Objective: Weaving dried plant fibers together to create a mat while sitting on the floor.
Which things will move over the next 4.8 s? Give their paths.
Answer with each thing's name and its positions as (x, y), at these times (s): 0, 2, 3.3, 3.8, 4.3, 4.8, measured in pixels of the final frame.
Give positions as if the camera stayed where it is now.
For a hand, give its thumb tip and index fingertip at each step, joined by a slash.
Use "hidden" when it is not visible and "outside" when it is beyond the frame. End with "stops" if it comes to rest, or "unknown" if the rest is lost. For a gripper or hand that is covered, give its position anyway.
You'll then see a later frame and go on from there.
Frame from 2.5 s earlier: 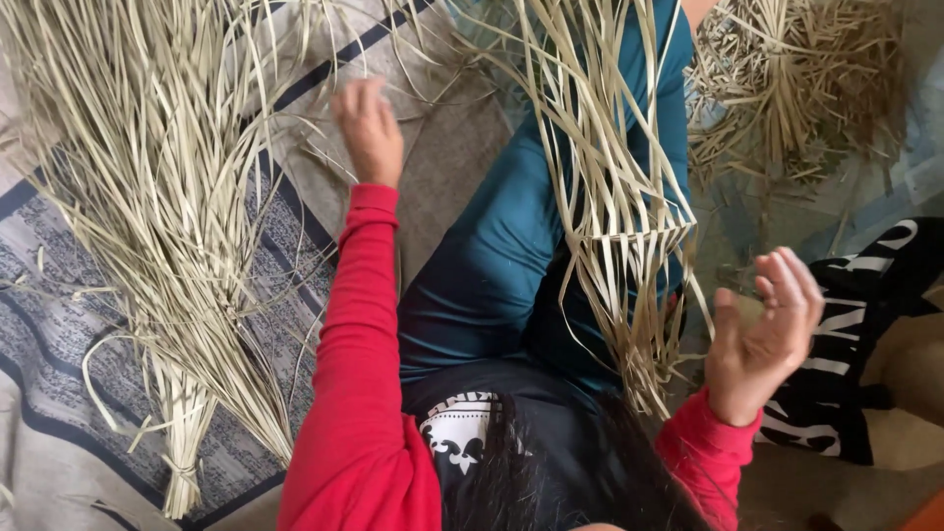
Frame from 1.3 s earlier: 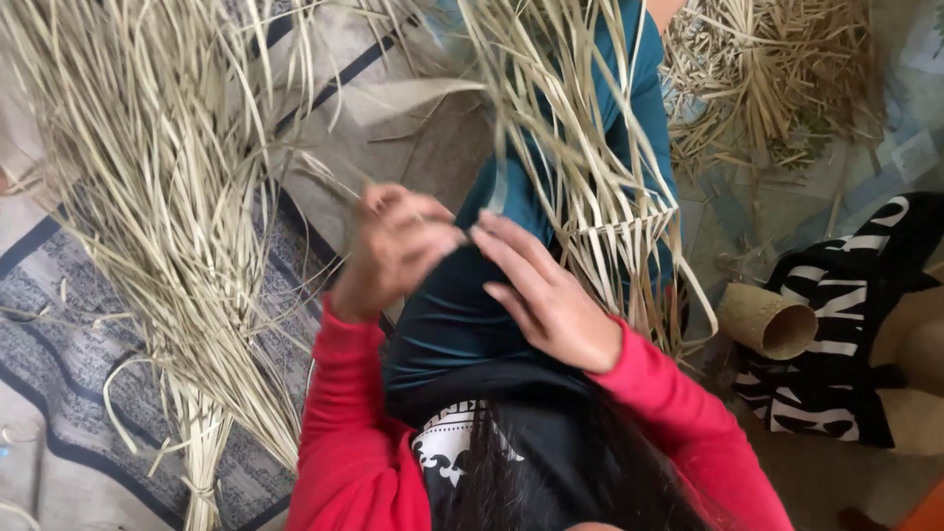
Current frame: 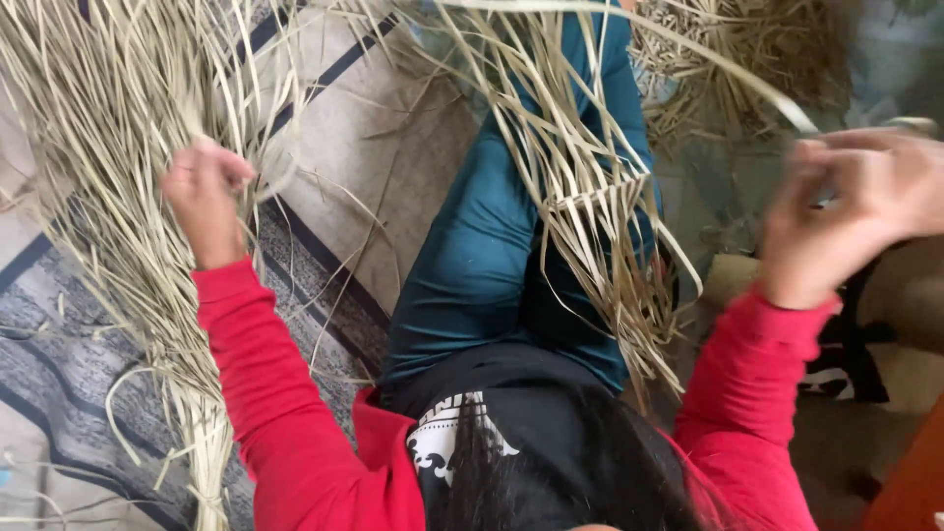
long dried palm leaf strip: (546, 6) (688, 119) (555, 169) (580, 224) (616, 76) (628, 100)
left hand: (209, 148)/(240, 164) (607, 187)/(621, 199) (630, 221)/(638, 216) (230, 95)/(234, 92) (578, 224)/(595, 230) (622, 261)/(616, 273)
right hand: (825, 146)/(818, 176) (879, 184)/(861, 151) (627, 235)/(613, 247) (836, 314)/(829, 315) (625, 286)/(695, 224) (644, 265)/(649, 260)

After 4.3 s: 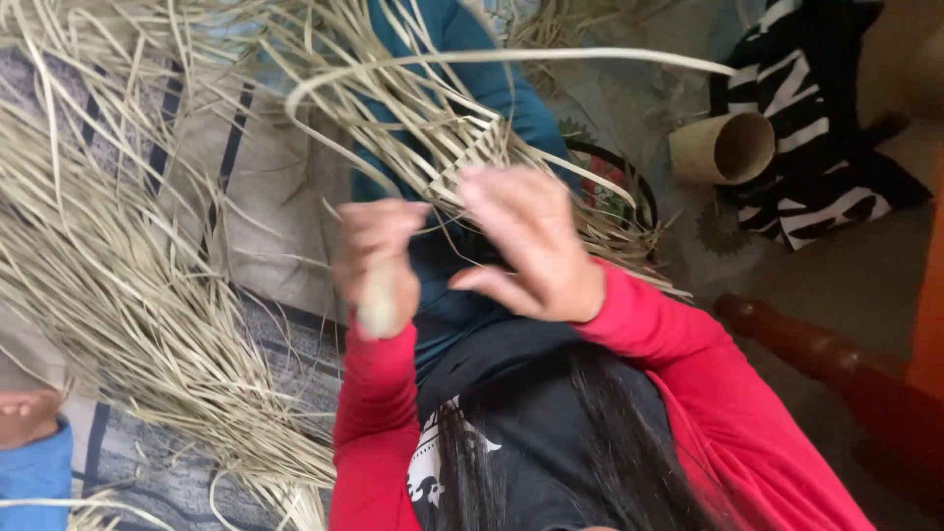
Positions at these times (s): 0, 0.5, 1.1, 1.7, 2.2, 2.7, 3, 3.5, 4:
long dried palm leaf strip: (317, 81) (352, 90) (321, 92) (333, 86) (374, 151) (364, 129) (331, 96) (438, 105) (476, 295)
left hand: (406, 226)/(409, 230) (476, 230)/(484, 241) (440, 225)/(446, 216) (496, 289)/(494, 275) (445, 301)/(445, 317) (449, 279)/(446, 276) (511, 331)/(512, 297) (443, 294)/(443, 288) (452, 332)/(467, 325)
right hand: (445, 281)/(460, 189) (482, 232)/(485, 223) (517, 229)/(527, 236) (503, 277)/(507, 278) (472, 299)/(460, 285) (455, 273)/(461, 288) (493, 255)/(471, 254) (461, 316)/(429, 298) (504, 271)/(490, 267)

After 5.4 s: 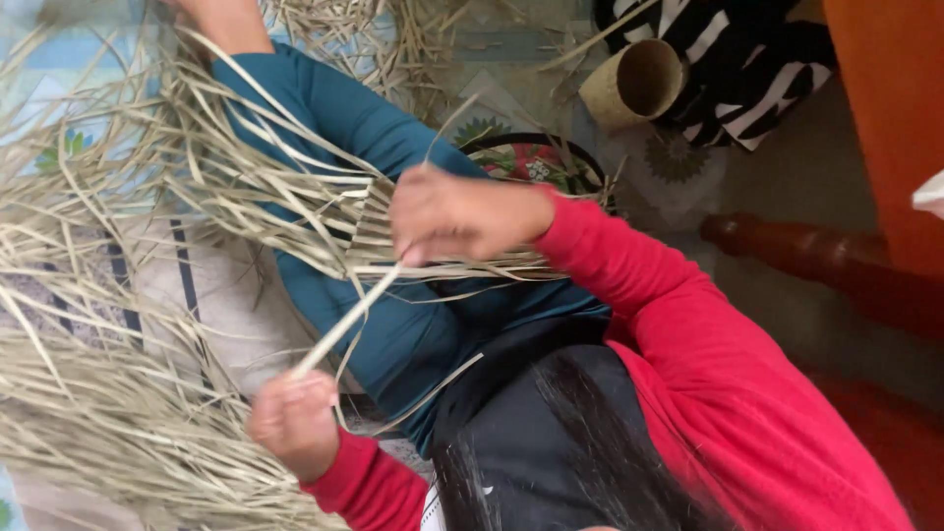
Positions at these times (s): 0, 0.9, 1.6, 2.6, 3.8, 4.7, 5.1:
long dried palm leaf strip: (361, 307) (251, 304) (402, 268) (411, 167) (432, 110) (420, 118) (413, 115)
left hand: (304, 392)/(307, 383) (205, 293)/(168, 293) (281, 315)/(298, 313) (343, 318)/(359, 320) (128, 409)/(131, 411) (365, 236)/(356, 230) (371, 244)/(367, 241)
right hand: (409, 264)/(415, 266) (425, 316)/(430, 319) (500, 137)/(511, 148) outside (508, 101)/(510, 118) (375, 210)/(373, 208) (381, 215)/(385, 210)

